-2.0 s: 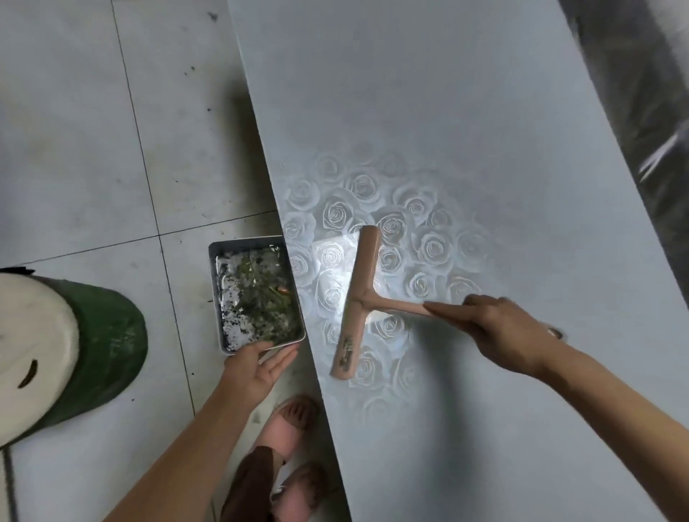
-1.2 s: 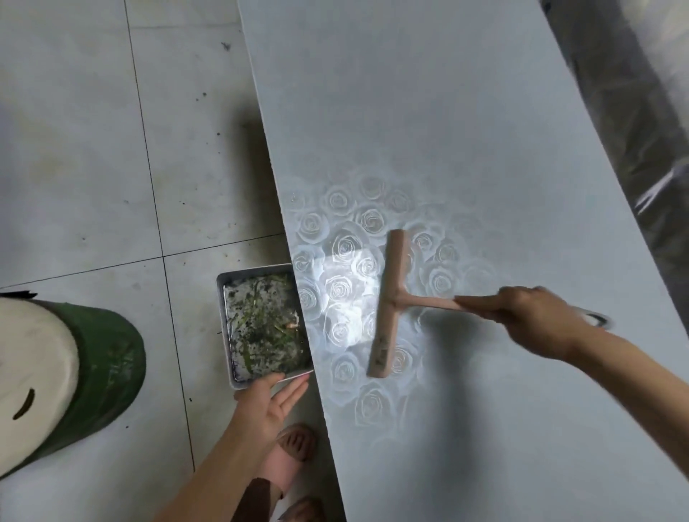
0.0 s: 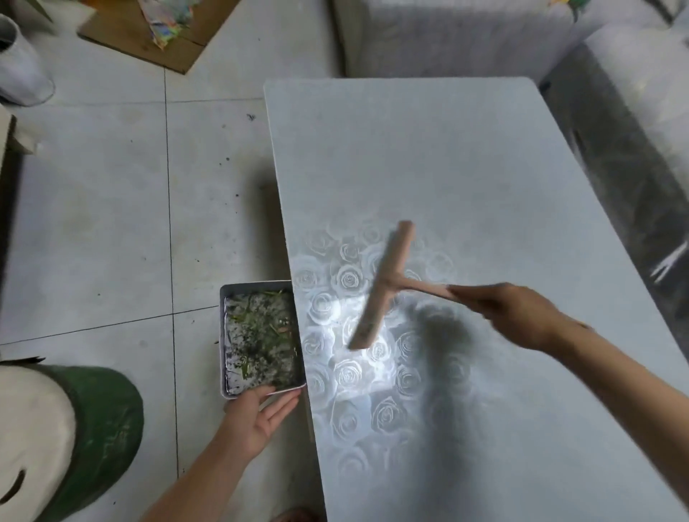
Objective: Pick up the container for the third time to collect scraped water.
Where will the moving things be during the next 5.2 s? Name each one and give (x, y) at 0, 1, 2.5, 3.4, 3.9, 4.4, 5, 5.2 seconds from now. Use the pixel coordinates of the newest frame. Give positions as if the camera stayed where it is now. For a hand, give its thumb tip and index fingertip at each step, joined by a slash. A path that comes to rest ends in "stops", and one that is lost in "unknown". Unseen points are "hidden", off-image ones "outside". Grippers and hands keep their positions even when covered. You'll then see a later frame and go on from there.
pink squeegee: (406, 282) (306, 205) (395, 132) (314, 98) (348, 82) (416, 67) (415, 121) (468, 114)
rectangular lilac tin container with scraps: (262, 339) (253, 273) (237, 165) (240, 140) (238, 128) (224, 116) (225, 79) (249, 89)
left hand: (273, 394)/(276, 384) (261, 317)/(264, 314) (241, 198)/(240, 206) (253, 164)/(249, 178) (249, 157)/(251, 157) (230, 146)/(238, 150) (216, 118)/(227, 122) (230, 124)/(238, 125)
right hand: (486, 305)/(447, 282) (362, 213)/(334, 194) (457, 131)/(427, 123) (360, 108)/(344, 97) (396, 85)/(374, 71) (429, 89)/(423, 85) (426, 150)/(427, 140) (478, 131)/(478, 137)

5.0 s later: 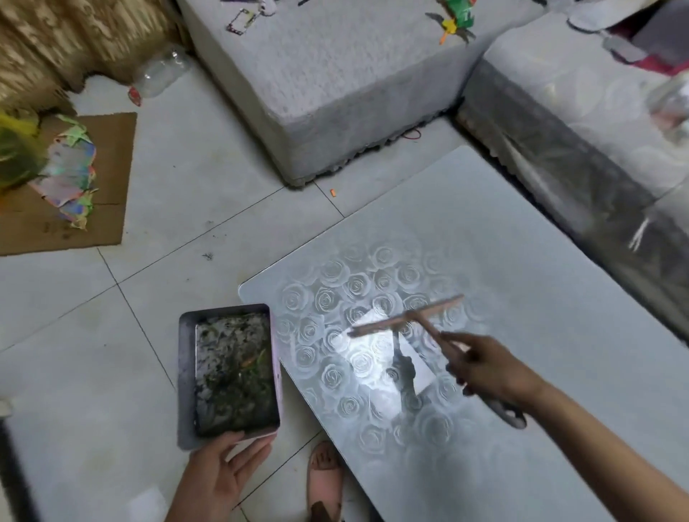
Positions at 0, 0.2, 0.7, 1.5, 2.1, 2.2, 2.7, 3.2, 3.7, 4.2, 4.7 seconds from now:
pink squeegee: (421, 321) (463, 289) (532, 458) (585, 420) (618, 404) (629, 440) (672, 412) outside outside (546, 396) (491, 364)
rectangular lilac tin container with scraps: (229, 375) (263, 385) (350, 402) (429, 414) (463, 392) (474, 392) (503, 397) (510, 406) (489, 423) (405, 453) (314, 458)
left hand: (248, 436)/(253, 417) (273, 455)/(270, 425) (363, 485)/(367, 460) (440, 497)/(438, 472) (469, 468)/(461, 444) (477, 467)/(469, 443) (498, 466)/(492, 448) (496, 473)/(485, 446) (470, 492)/(459, 468) outside/(377, 477) outside/(334, 503)
right hand: (453, 366)/(440, 334) (486, 316)/(481, 305) (564, 517)/(542, 481) (618, 468)/(599, 459) (635, 456)/(629, 461) (646, 489)/(644, 501) (676, 453)/(677, 460) outside outside (620, 460)/(629, 466) (560, 375)/(540, 357)

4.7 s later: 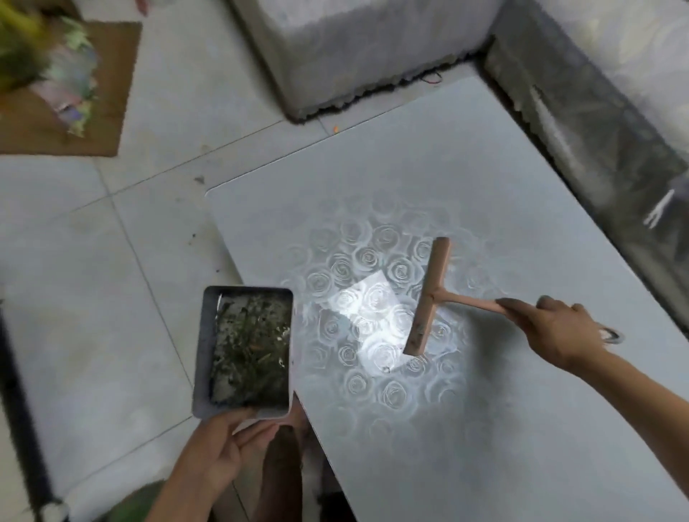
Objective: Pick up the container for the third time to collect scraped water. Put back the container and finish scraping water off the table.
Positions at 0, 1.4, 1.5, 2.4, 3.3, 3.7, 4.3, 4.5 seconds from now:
pink squeegee: (448, 297) (367, 294) (315, 318) (338, 248) (284, 304) (164, 359) outside outside
rectangular lilac tin container with scraps: (244, 352) (234, 338) (235, 339) (236, 340) (207, 370) (81, 485) outside outside
left hand: (259, 417)/(259, 396) (264, 378)/(262, 372) (266, 377)/(264, 372) (269, 379)/(268, 373) (236, 413)/(237, 408) (138, 521)/(144, 521) outside outside
right hand: (514, 312)/(499, 295) (432, 289)/(418, 278) (374, 299)/(361, 292) (389, 240)/(381, 234) (341, 314)/(344, 316) (252, 369)/(268, 371) outside outside

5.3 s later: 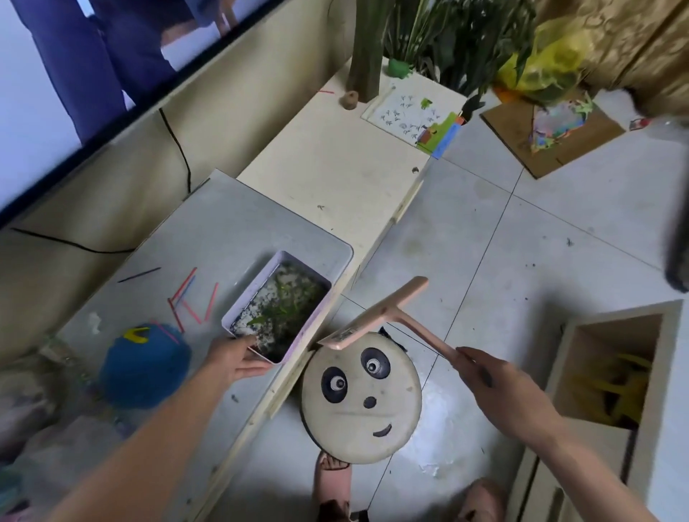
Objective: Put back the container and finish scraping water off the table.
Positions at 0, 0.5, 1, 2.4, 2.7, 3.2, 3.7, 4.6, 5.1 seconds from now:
pink squeegee: (399, 315) (465, 327) outside outside outside outside outside outside outside
rectangular lilac tin container with scraps: (278, 307) (299, 307) (417, 350) hidden hidden hidden hidden hidden hidden
left hand: (254, 343)/(254, 345) (283, 324)/(271, 304) (560, 357)/(550, 334) outside outside outside outside outside outside
right hand: (459, 357)/(456, 369) (520, 409)/(512, 374) outside outside outside outside outside outside outside

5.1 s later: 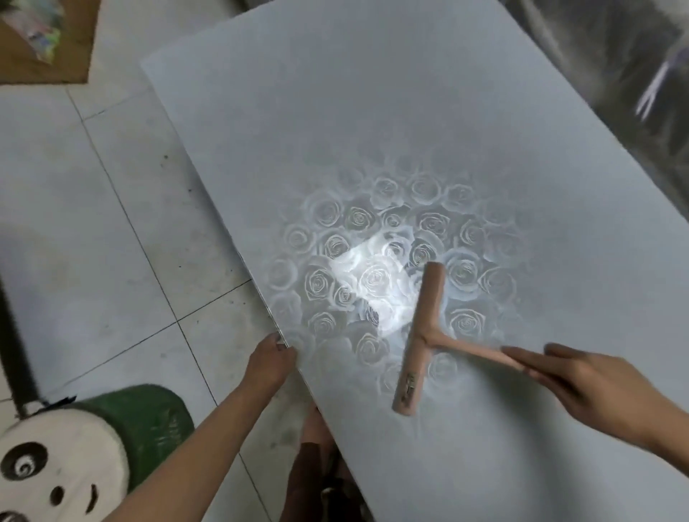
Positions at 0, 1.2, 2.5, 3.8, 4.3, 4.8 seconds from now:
pink squeegee: (442, 341) (260, 315) (419, 346) (371, 299) (275, 274) (213, 260)
left hand: (291, 353)/(297, 339) (234, 361)/(230, 343) (303, 344)/(312, 317) (249, 320)/(251, 299) (212, 326)/(214, 305) (178, 323)/(181, 308)
right hand: (532, 371)/(497, 341) (321, 312)/(292, 296) (473, 418)/(456, 366) (431, 315)/(405, 288) (331, 291)/(301, 265) (252, 297)/(252, 275)

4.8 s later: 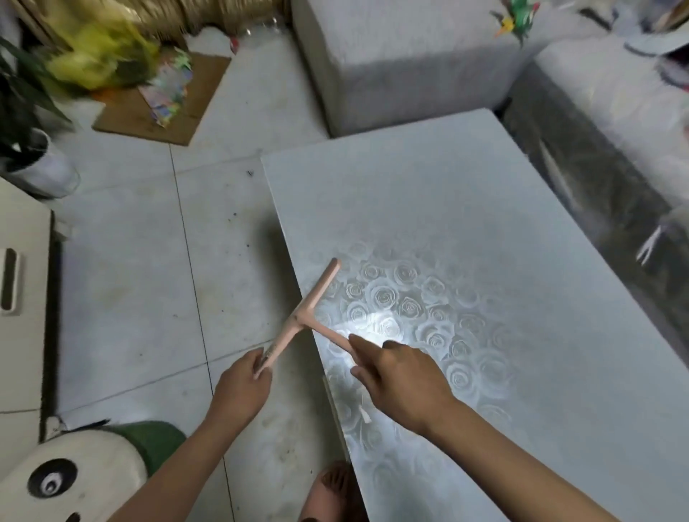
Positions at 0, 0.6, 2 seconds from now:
pink squeegee: (312, 322) (135, 281) outside
left hand: (265, 367)/(265, 354) (87, 355)/(101, 348) outside
right hand: (352, 361)/(351, 343) (219, 347)/(188, 302) outside

